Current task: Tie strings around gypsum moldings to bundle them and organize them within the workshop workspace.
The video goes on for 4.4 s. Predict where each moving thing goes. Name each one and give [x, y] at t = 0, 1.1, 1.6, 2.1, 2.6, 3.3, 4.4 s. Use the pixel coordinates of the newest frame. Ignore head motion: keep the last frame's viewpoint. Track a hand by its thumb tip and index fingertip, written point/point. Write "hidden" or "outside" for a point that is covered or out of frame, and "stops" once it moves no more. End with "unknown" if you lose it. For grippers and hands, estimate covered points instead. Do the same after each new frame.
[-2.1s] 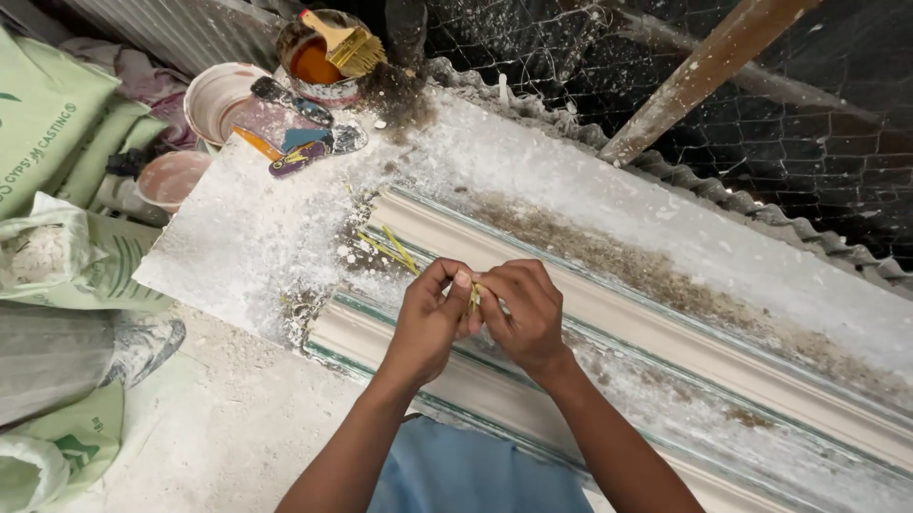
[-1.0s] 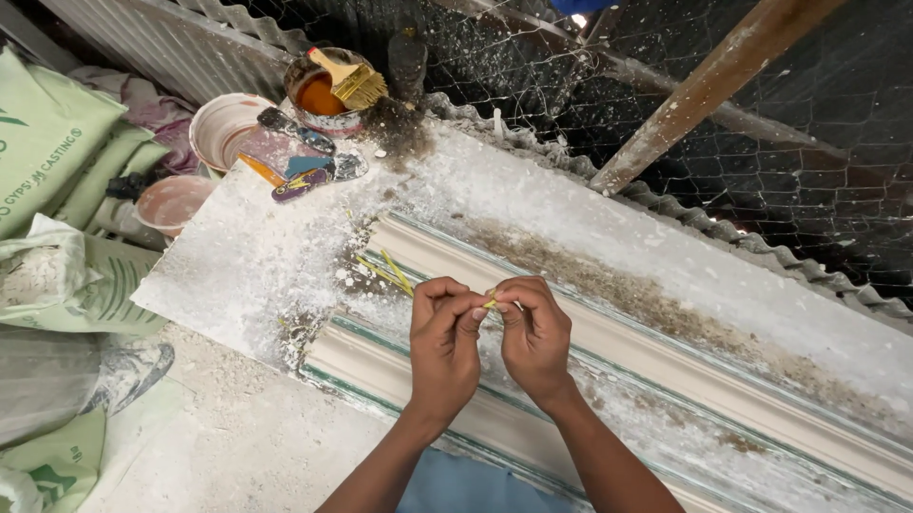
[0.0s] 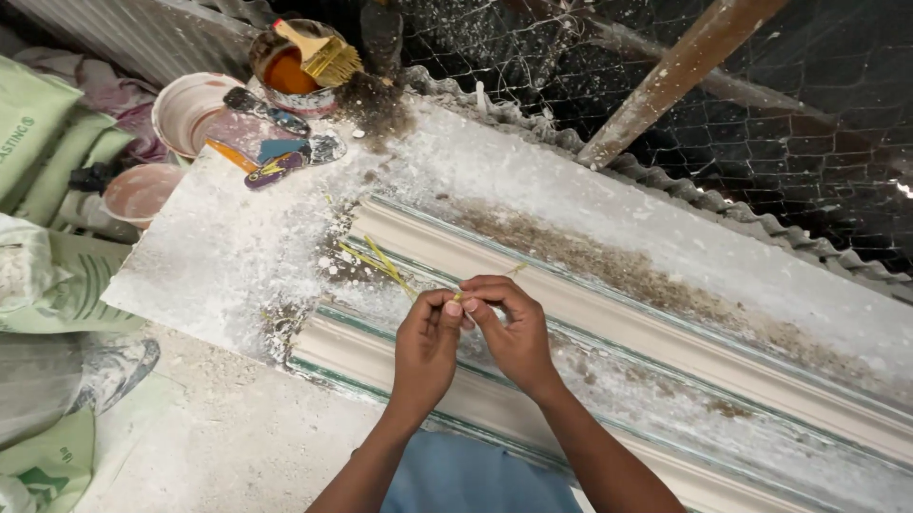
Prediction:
yellow plastic string: [458, 296] [471, 296] [479, 288] [496, 327] [472, 298] [452, 298] [491, 298]
left hand: [455, 303]/[465, 301] [473, 309]/[470, 287] [460, 298]/[474, 301] [461, 318]/[457, 346] [440, 297]/[447, 303] [437, 292]/[453, 284] [476, 306]/[479, 302]
right hand: [467, 301]/[462, 294] [491, 284]/[487, 286] [461, 320]/[455, 293] [534, 330]/[524, 334] [519, 289]/[507, 292] [488, 315]/[496, 323] [523, 298]/[525, 299]

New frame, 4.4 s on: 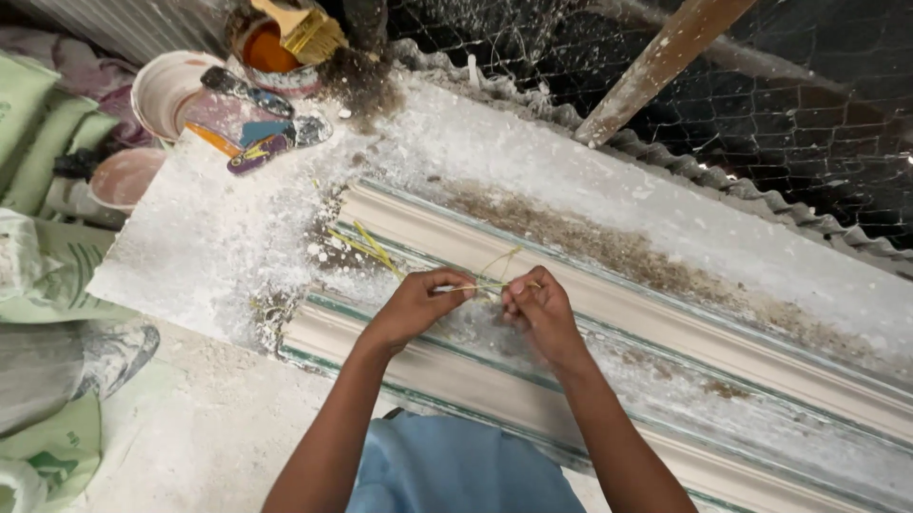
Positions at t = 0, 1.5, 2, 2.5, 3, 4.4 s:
yellow plastic string: [482, 288] [503, 263] stops
yellow plastic string: [359, 247] [388, 262] [483, 328] [482, 295] [477, 284] [491, 290]
left hand: [469, 294]/[472, 291] [425, 295]/[428, 297] [490, 340]/[495, 340] [472, 316]/[481, 315] [474, 307]/[479, 320] [453, 309]/[463, 316]
right hand: [517, 284]/[520, 285] [522, 254]/[528, 231] [487, 299]/[456, 313] [505, 271]/[486, 279] [480, 284]/[456, 282] [455, 303]/[438, 290]

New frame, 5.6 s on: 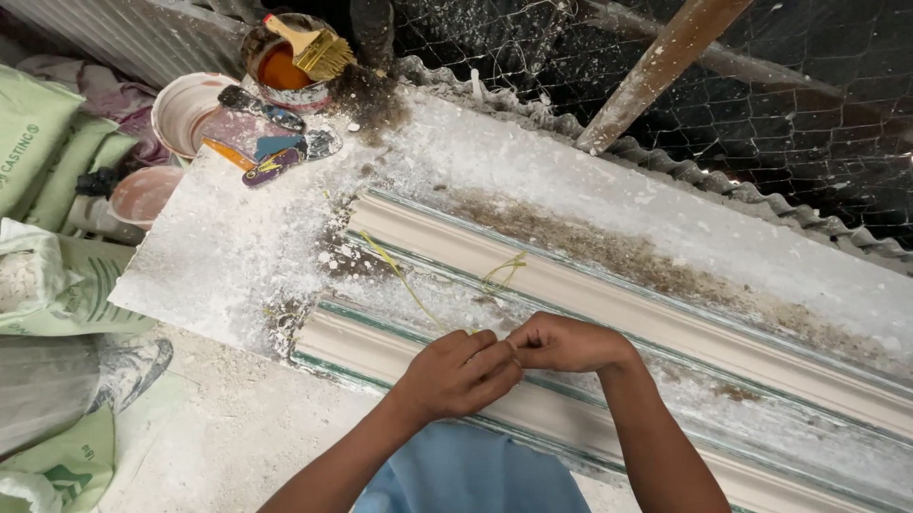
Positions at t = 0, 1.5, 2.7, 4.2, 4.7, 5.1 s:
yellow plastic string: hidden [512, 314] [483, 297] [533, 385] [570, 413] [587, 400]
left hand: [513, 361]/[514, 364] [504, 311]/[509, 315] [479, 304]/[480, 301] [530, 418]/[531, 409] [574, 442]/[589, 450] [571, 427]/[596, 417]
right hand: [503, 356]/[521, 379] [514, 315]/[527, 322] [485, 315]/[485, 296] [551, 361]/[544, 360] [595, 431]/[578, 420] [591, 396]/[577, 397]

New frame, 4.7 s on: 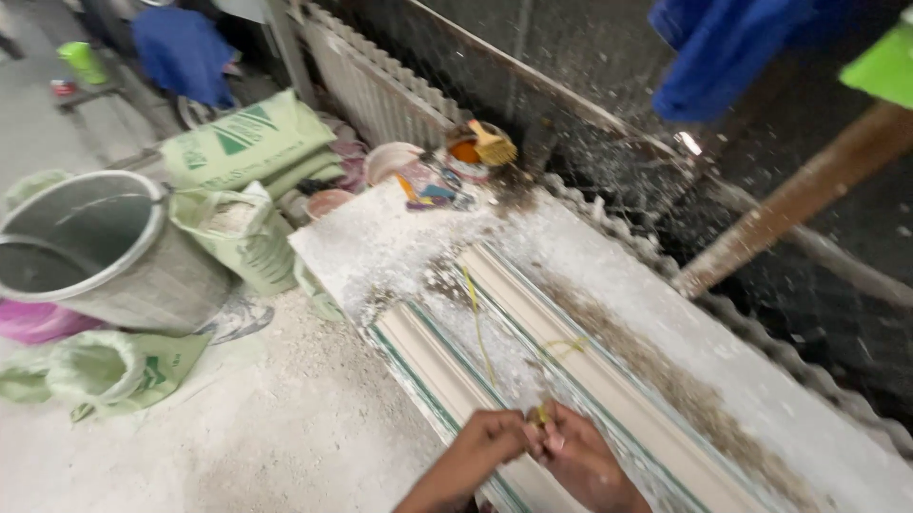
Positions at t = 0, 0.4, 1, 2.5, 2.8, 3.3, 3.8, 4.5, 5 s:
yellow plastic string: [539, 415] [559, 412] [550, 415] [580, 429] [576, 430] [524, 421] [541, 424] [537, 386] [565, 348]
left hand: [530, 437]/[539, 452] [534, 422]/[558, 426] [553, 429]/[570, 427] [536, 416]/[548, 432] [562, 457]/[557, 463] [513, 391]/[512, 382] [530, 407]/[544, 418] [524, 389]/[523, 372] [476, 347]/[491, 349]
right hand: [552, 442]/[544, 431] [562, 410]/[551, 409] [586, 420]/[587, 428] [602, 426]/[603, 430] [593, 422]/[598, 426] [541, 444]/[543, 446] [563, 406]/[562, 411] [563, 381]/[565, 379] [576, 337]/[590, 338]

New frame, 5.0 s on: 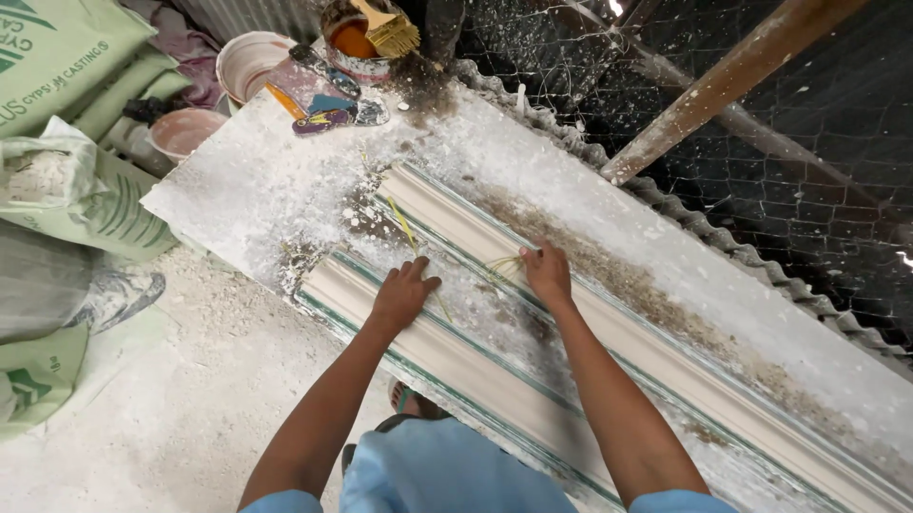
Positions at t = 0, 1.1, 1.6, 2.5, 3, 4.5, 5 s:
yellow plastic string: [415, 252] [493, 281] [511, 285] [535, 285] [516, 293] [517, 299] [503, 299]
left hand: [422, 289]/[438, 285] [484, 302]/[489, 306] [498, 310]/[495, 318] [375, 199]/[369, 128] [496, 293]/[496, 297] [525, 373]/[530, 372] [529, 362]/[532, 367]
right hand: [520, 249]/[532, 243] [506, 272]/[486, 278] [516, 273]/[495, 275] [534, 290]/[521, 302] [518, 311]/[507, 311] [522, 366]/[514, 365] [523, 358]/[518, 363]

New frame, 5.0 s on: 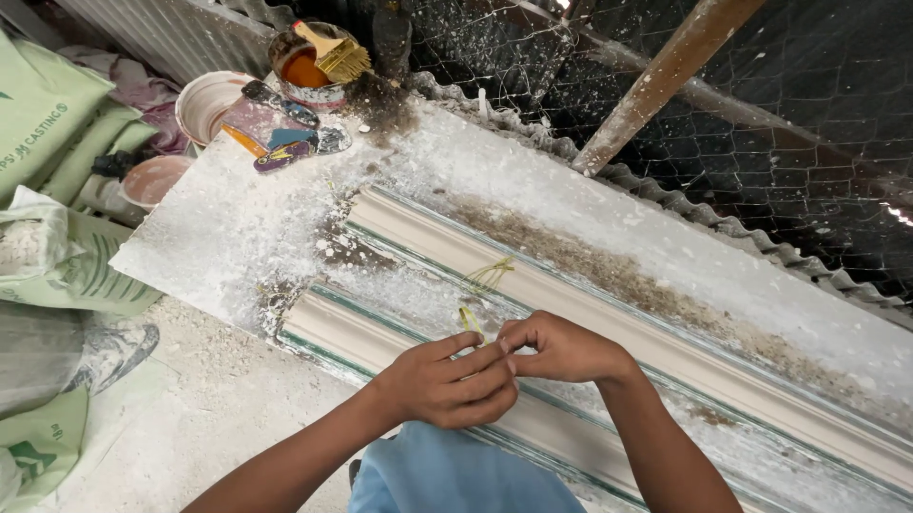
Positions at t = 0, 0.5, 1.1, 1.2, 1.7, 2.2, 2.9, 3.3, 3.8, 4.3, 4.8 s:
yellow plastic string: [469, 319] [469, 333] [484, 341] [481, 345] [502, 344] [486, 319] [412, 349] [404, 391] [464, 406] [563, 411] [554, 422]
left hand: [507, 378]/[510, 383] [511, 377]/[510, 384] [478, 330]/[481, 333] [475, 327]/[481, 331] [492, 339]/[485, 336] [478, 332]/[484, 316] [410, 358]/[419, 355] [401, 395]/[413, 396] [467, 416]/[470, 415] [570, 444]/[559, 419] [548, 442]/[556, 448]
right hand: [505, 371]/[502, 377] [512, 371]/[527, 377] [491, 332]/[496, 329] [486, 332]/[492, 326] [500, 338]/[515, 343] [486, 324]/[497, 327] [422, 368]/[409, 344] [413, 400]/[405, 393] [473, 407]/[469, 405] [583, 399]/[582, 396] [567, 417]/[556, 431]

